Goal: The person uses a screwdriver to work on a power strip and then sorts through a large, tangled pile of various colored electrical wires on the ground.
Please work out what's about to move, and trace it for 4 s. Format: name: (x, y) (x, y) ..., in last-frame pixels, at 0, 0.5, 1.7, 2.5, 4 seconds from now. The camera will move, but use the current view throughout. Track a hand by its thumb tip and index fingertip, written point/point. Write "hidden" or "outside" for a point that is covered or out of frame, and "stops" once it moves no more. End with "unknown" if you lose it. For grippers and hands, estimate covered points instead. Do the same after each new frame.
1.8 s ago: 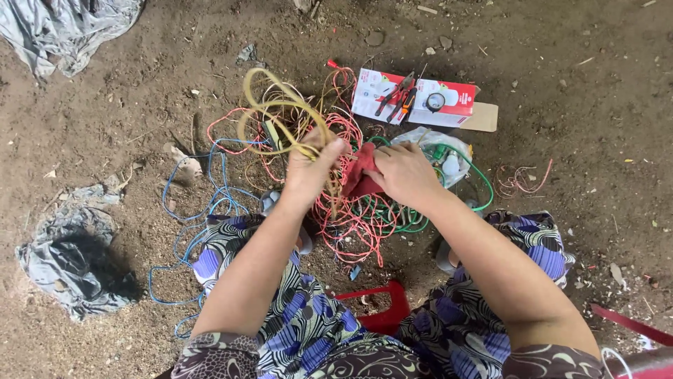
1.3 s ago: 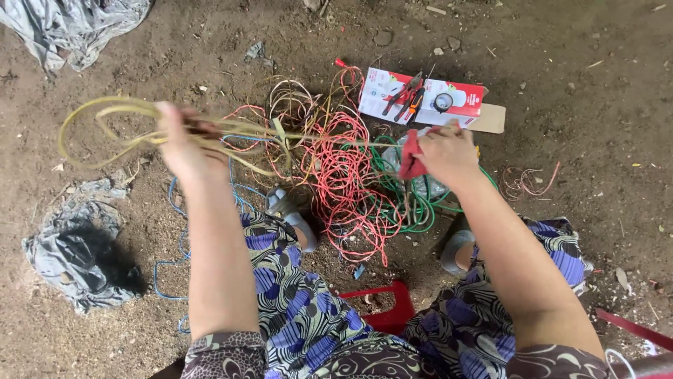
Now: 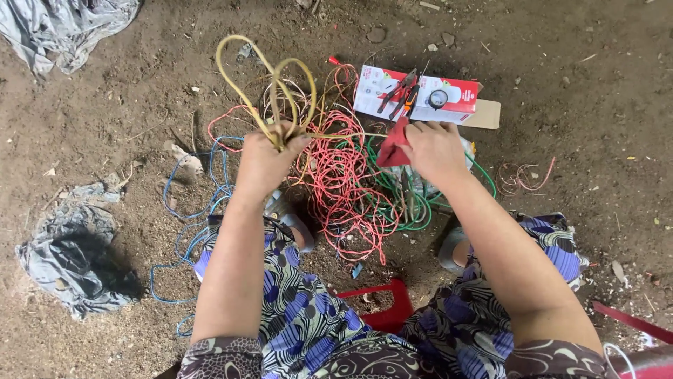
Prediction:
yellow electrical cord: (278, 124) (213, 120) (342, 145) (270, 129) (273, 132)
red cloth with bear print: (395, 145) (421, 143) (376, 145) (408, 132) (365, 170)
left hand: (308, 140)/(305, 137) (241, 115)/(242, 111) (373, 161)/(363, 160) (305, 139)/(295, 141) (294, 143)/(306, 149)
right hand: (403, 147)/(410, 138) (430, 136)/(441, 137) (382, 154)/(388, 144) (417, 133)/(427, 124) (374, 179)/(379, 166)

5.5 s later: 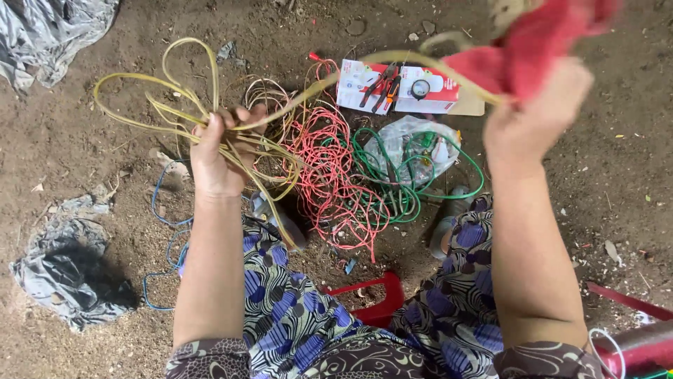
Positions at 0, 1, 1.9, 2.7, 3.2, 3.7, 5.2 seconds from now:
yellow electrical cord: (205, 118) (213, 126) (250, 122) (289, 140) (269, 133) (282, 135) (307, 133)
red cloth with bear print: (526, 51) (416, 157) (416, 146) (369, 160) (422, 138) (383, 165) (388, 155)
left hand: (218, 116)/(229, 126) (259, 119)/(242, 104) (299, 147)/(295, 142) (324, 155)/(316, 152) (299, 139)/(296, 139) (313, 144)/(310, 145) (344, 144)/(342, 135)
right hand: (516, 103)/(527, 82) (407, 141)/(427, 144) (432, 140)/(443, 137) (377, 161)/(381, 153) (421, 135)/(440, 136) (388, 168)/(392, 158) (389, 143)/(390, 146)

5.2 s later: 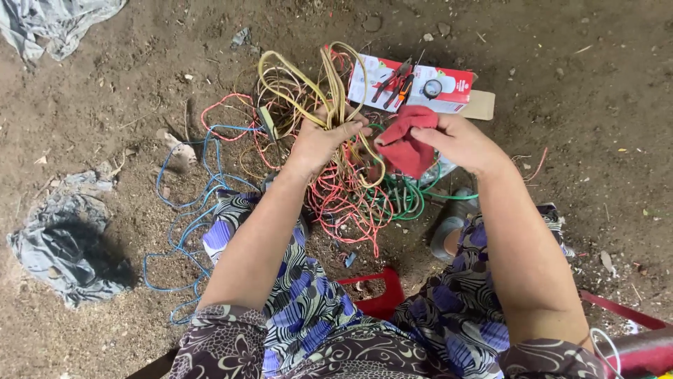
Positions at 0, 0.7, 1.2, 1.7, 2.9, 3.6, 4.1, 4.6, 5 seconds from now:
yellow electrical cord: (331, 114) (324, 108) (322, 106) (317, 111) (350, 122) hidden hidden (353, 141) (313, 107)
red cloth with bear print: (407, 142) (390, 169) (388, 170) (411, 142) (421, 132) (417, 132) (406, 115) (441, 130) (429, 129)
left hand: (367, 127)/(365, 118) (364, 114)/(364, 113) (364, 115)/(360, 114) (366, 124)/(359, 116) (384, 162)/(384, 150) unknown
right hand: (410, 130)/(410, 134) (380, 169)/(382, 161) (379, 173)/(383, 168) (404, 132)/(408, 126) (429, 106)/(427, 107) (422, 107)/(421, 107) (409, 111)/(410, 106) (446, 108)/(435, 108) (425, 108)/(427, 94)

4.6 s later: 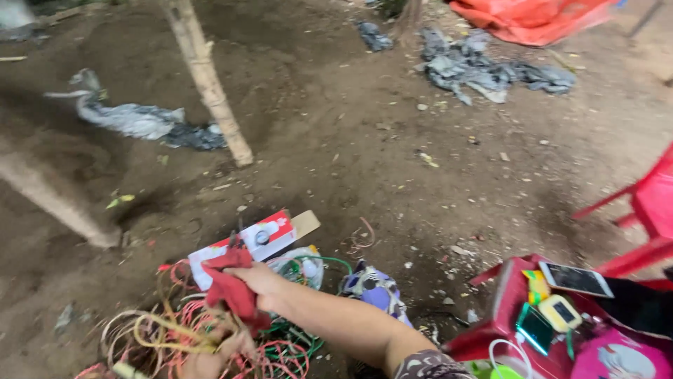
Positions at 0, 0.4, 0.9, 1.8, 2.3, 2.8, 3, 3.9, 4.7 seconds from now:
yellow electrical cord: (191, 337) (114, 348) outside (149, 344) (181, 330) (138, 328) (140, 329) outside (123, 310)
red cloth with bear print: (232, 284) (223, 290) (254, 266) (220, 328) (220, 322) (243, 296) (244, 301) (237, 305) (272, 280)
left hand: (239, 331)/(235, 325) (156, 315)/(157, 316) outside (175, 333)/(168, 320) (189, 334)/(188, 327) (136, 334)/(144, 329) (147, 339)/(148, 333) (44, 375)/(48, 372) (84, 342)/(101, 337)
right hand: (222, 271)/(218, 274) (203, 283)/(207, 270) (265, 267)/(261, 252) (215, 322)/(215, 312) (231, 337)/(232, 326) (243, 291)/(263, 278) (241, 300)/(256, 285) (266, 321)/(234, 321) (250, 260)/(259, 247)

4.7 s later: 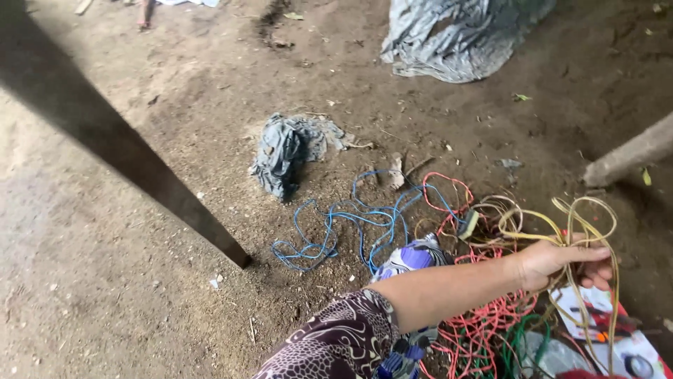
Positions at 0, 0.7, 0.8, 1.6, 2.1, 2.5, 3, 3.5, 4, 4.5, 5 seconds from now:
yellow electrical cord: (570, 236) (515, 190) (498, 191) (543, 248) (588, 302) (575, 243) (563, 267) (584, 261) (509, 191) (476, 166) (522, 205)
red cloth with bear print: (580, 375) outside outside outside (595, 362) outside outside (600, 372) outside outside outside
left hand: (605, 251)/(606, 262) (511, 159)/(526, 168) (492, 152)/(508, 159) unknown
right hand: (615, 352)/(639, 366) (583, 338)/(602, 339) outside outside (600, 361)/(596, 363) outside outside/(659, 376) (608, 366)/(601, 373) outside outside outside

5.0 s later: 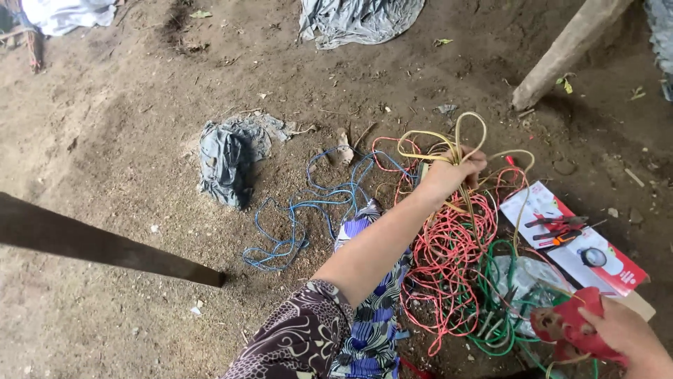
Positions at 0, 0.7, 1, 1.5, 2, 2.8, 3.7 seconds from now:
yellow electrical cord: (456, 153) (468, 161) (468, 162) (471, 167) (525, 259) (588, 288) outside
red cloth with bear print: (573, 324) (575, 329) (574, 329) (583, 317) (529, 292) (570, 290) outside
left hand: (481, 164)/(483, 160) (494, 177)/(491, 172) (494, 178)/(493, 173) (497, 184)/(492, 175) (561, 281)/(544, 263) (489, 352)/(476, 320) (522, 300)/(557, 275)
right hand: (578, 305)/(586, 310) (578, 309)/(589, 312) (576, 311)/(591, 309) (590, 300)/(605, 308) (503, 289)/(513, 273) (559, 281)/(572, 262) outside

